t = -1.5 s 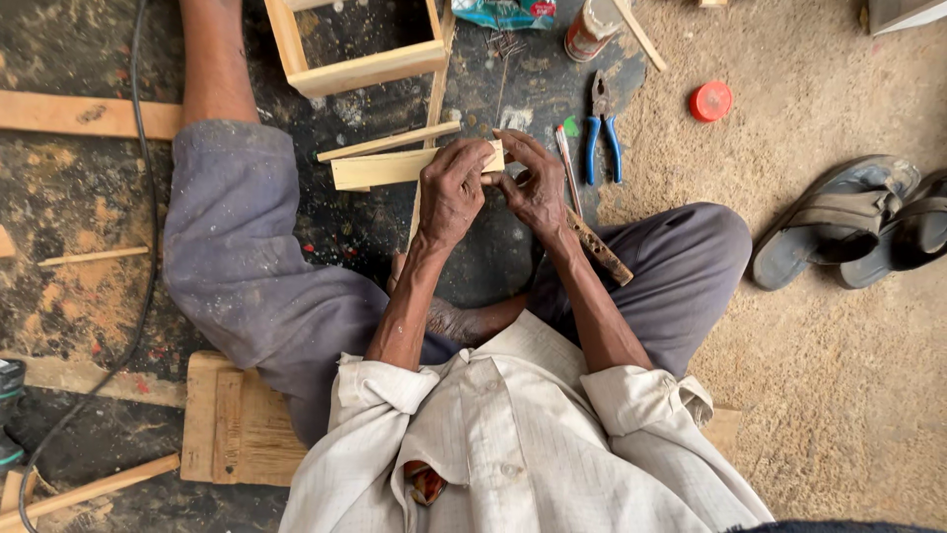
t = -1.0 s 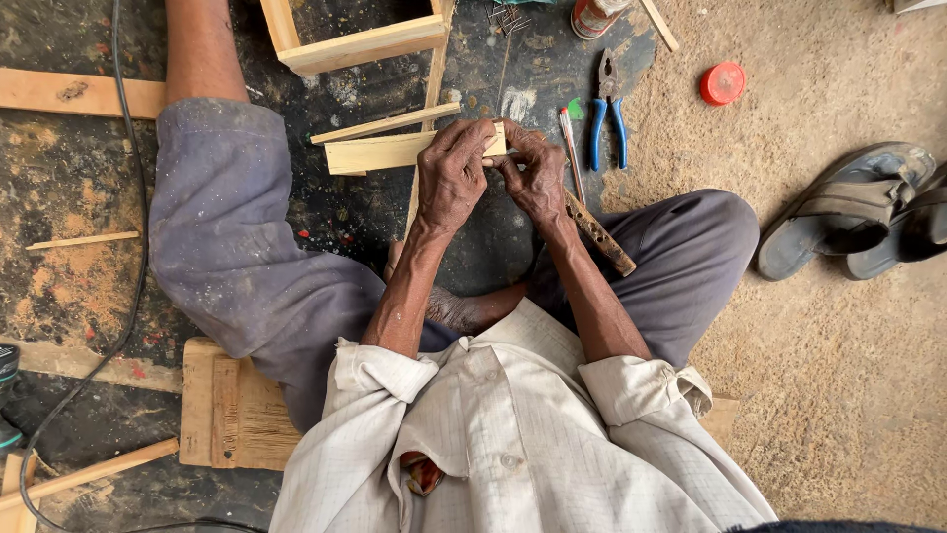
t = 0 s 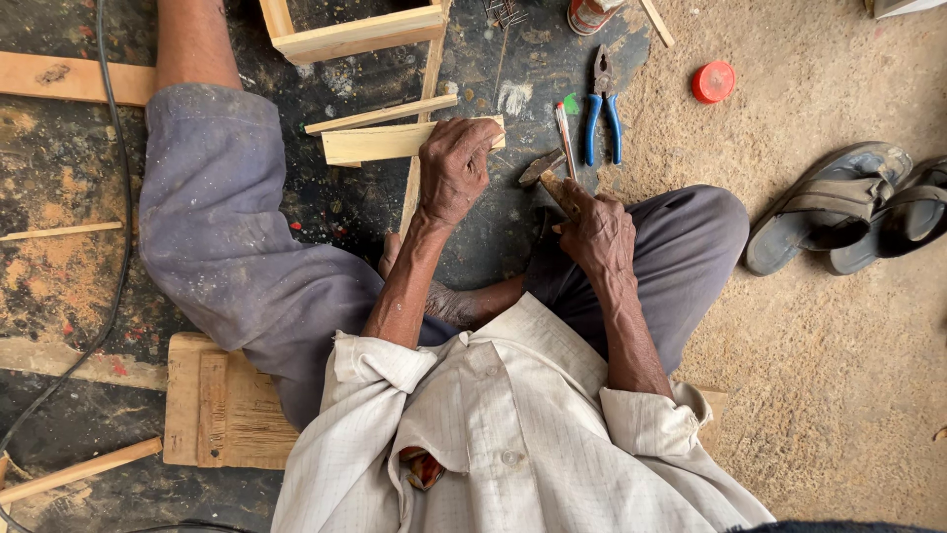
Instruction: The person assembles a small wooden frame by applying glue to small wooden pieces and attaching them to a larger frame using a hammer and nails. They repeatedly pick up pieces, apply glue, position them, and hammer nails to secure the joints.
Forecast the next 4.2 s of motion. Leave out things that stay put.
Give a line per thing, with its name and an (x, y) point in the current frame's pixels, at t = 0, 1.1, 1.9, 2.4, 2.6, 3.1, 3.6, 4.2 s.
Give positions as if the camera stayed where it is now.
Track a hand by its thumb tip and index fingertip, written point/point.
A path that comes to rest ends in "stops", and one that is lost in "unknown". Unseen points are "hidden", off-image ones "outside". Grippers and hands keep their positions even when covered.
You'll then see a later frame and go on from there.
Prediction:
wooden-handled hammer: (564, 198) (549, 177) (549, 172) (548, 178) (568, 173) (560, 194) (558, 191) (578, 180)
left hand: (493, 136)/(496, 128) (496, 136)/(492, 123) (493, 137)/(491, 127) (491, 139)/(490, 128) (489, 138)/(505, 114) (497, 152)/(496, 107) (503, 153)/(493, 112) (493, 153)/(490, 110)
right hand: (558, 231)/(569, 181) (543, 211)/(562, 169) (554, 214)/(552, 167) (554, 215)/(555, 175) (562, 207)/(582, 168) (552, 213)/(567, 177) (547, 209)/(566, 176) (564, 219)/(599, 168)

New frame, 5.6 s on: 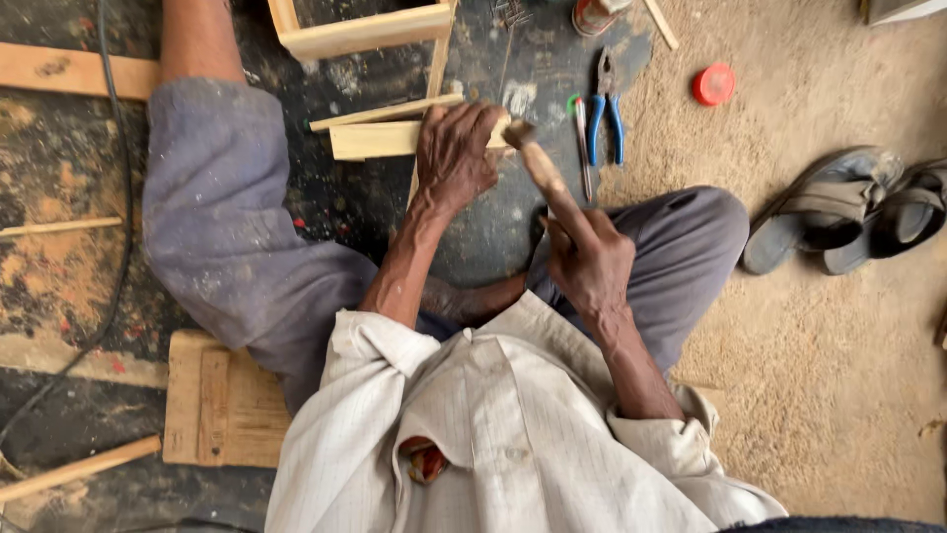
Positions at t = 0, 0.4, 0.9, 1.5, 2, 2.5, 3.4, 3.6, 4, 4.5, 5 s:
wooden-handled hammer: (550, 182) (552, 175) (549, 176) (553, 177) (548, 177) (544, 172) (550, 180) (550, 177) (552, 178) (571, 199) (571, 199)
right hand: (557, 222)/(557, 188) (552, 221)/(557, 183) (559, 223)/(554, 187) (550, 218)/(558, 182) (553, 224)/(554, 187) (552, 219)/(554, 183) (554, 220)/(556, 183) (551, 222)/(556, 182) (553, 225)/(564, 186) (587, 172)/(613, 146) (609, 119)/(605, 139)

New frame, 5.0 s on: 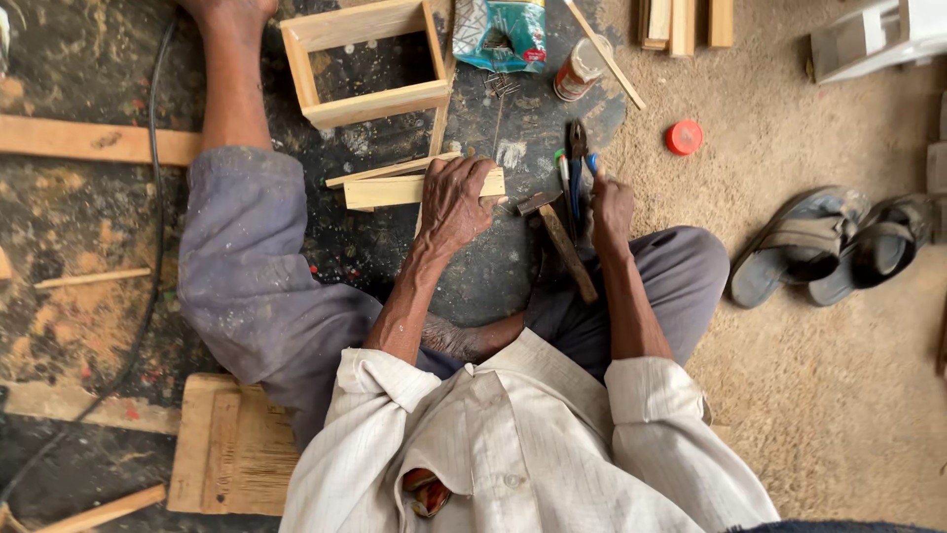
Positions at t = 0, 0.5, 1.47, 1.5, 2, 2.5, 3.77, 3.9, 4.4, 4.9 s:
U-shaped wooden frame: (419, 190) (425, 185) (420, 187) (421, 187) (422, 187) (424, 188) (426, 193) (427, 194) (436, 179) (428, 190)
blue-handled pliers: (580, 163) (589, 195) (504, 204) (504, 204) (505, 200) (507, 206) (508, 211) (507, 211) (564, 242) (618, 189)
left hand: (494, 202)/(489, 166) (476, 188)/(493, 159) (459, 189)/(456, 166) (460, 189)/(457, 166) (457, 189)/(460, 157) (456, 190)/(459, 173) (463, 187)/(463, 172) (462, 189)/(460, 178) (459, 175)/(463, 158) (478, 216)/(469, 167)
right hand: (593, 171)/(591, 188) (586, 205)/(577, 206) (515, 211)/(486, 215) (516, 211)/(486, 215) (504, 213)/(493, 224) (500, 223)/(491, 230) (494, 212)/(502, 239) (494, 212)/(501, 238) (543, 261)/(551, 267) (603, 210)/(635, 186)

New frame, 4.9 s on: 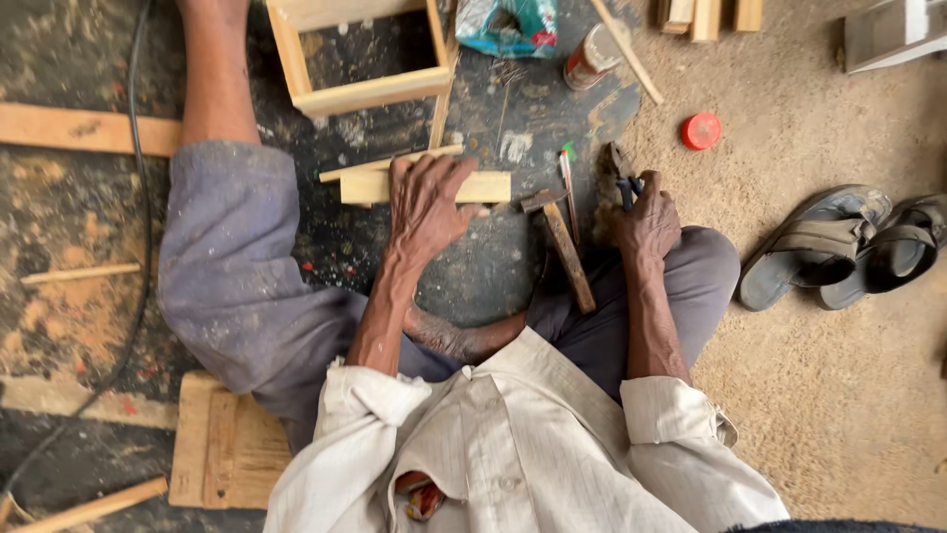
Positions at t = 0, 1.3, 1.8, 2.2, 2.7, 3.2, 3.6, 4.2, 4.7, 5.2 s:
U-shaped wooden frame: (426, 187) (417, 199) (421, 194) (420, 196) (420, 198) (420, 196) (430, 188) (435, 140) (449, 119) (462, 126)
wooden-handled hammer: (567, 252) (554, 226) (532, 236) hidden hidden hidden (522, 311) stops
left hand: (479, 215)/(470, 163) (493, 216)/(494, 181) (496, 213)/(498, 179) (502, 212)/(500, 174) (496, 217)/(499, 179) (501, 213)/(502, 180) (456, 211)/(432, 140) (368, 184)/(350, 143) (373, 200)/(343, 133) (364, 220)/(326, 141)
right hand: (611, 205)/(645, 180) (522, 246)/(557, 207) (525, 251)/(543, 216) (496, 209)/(493, 185) (498, 211)/(494, 182) (501, 207)/(495, 187) (506, 201)/(506, 174) (518, 173)/(517, 155) (556, 153)/(550, 131) (583, 168)/(576, 138)

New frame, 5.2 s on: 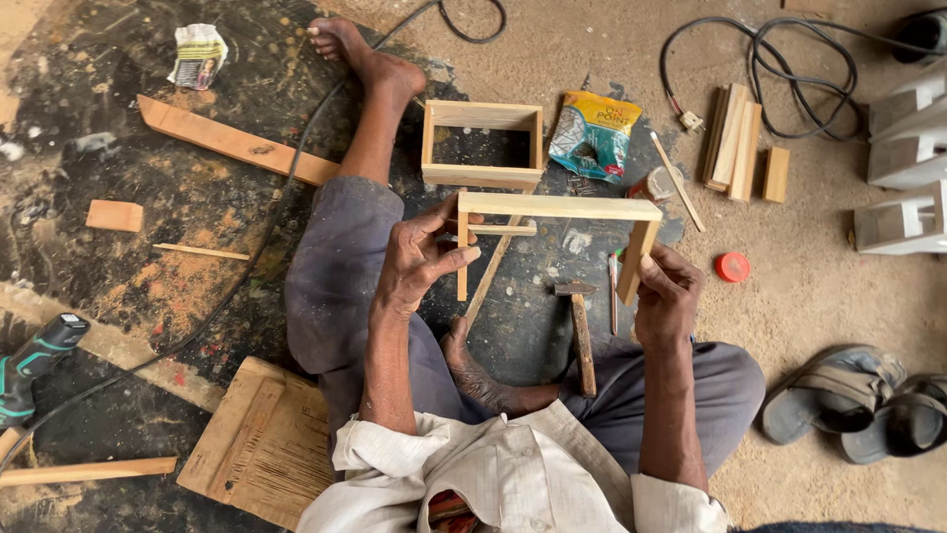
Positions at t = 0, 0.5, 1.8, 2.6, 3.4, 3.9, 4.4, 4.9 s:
U-shaped wooden frame: (559, 207) (555, 211) (508, 263) (510, 264) (511, 256) stops
left hand: (472, 253)/(461, 192) (462, 261)/(461, 202) (430, 243)/(420, 201) (427, 247)/(414, 204) (439, 229)/(447, 249) (450, 261)/(448, 252) (454, 250)/(454, 222) (414, 235)/(416, 206)
right hand: (643, 262)/(639, 240) (642, 270)/(640, 250) (578, 319)/(624, 274) (596, 319)/(627, 278) (581, 247)/(569, 248) (577, 263)/(567, 249) (557, 267)/(561, 247) (569, 278)/(577, 245)

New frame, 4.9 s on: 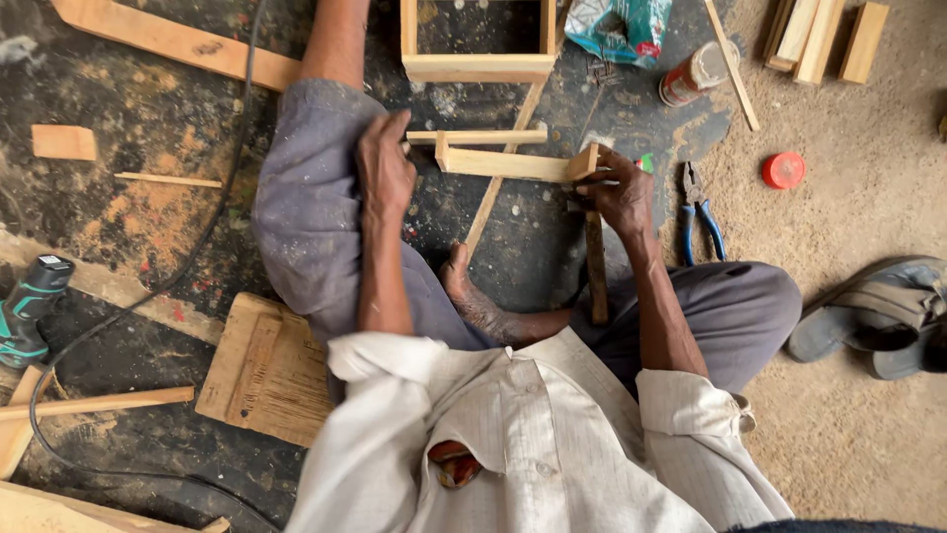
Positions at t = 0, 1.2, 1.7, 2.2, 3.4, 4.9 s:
flat pale wooden slat: (476, 136) (535, 137) (545, 145) (530, 162) (533, 147) (538, 148)
left hand: (403, 146)/(403, 109) (459, 138)/(464, 124) (477, 146)/(478, 129) (515, 184)/(497, 115) (463, 159)/(496, 130) (458, 164)/(471, 128)
right hand: (585, 188)/(596, 148) (595, 172)/(612, 138) (606, 162)/(608, 137) (570, 173)/(590, 150) (582, 182)/(608, 133) (613, 162)/(612, 133)

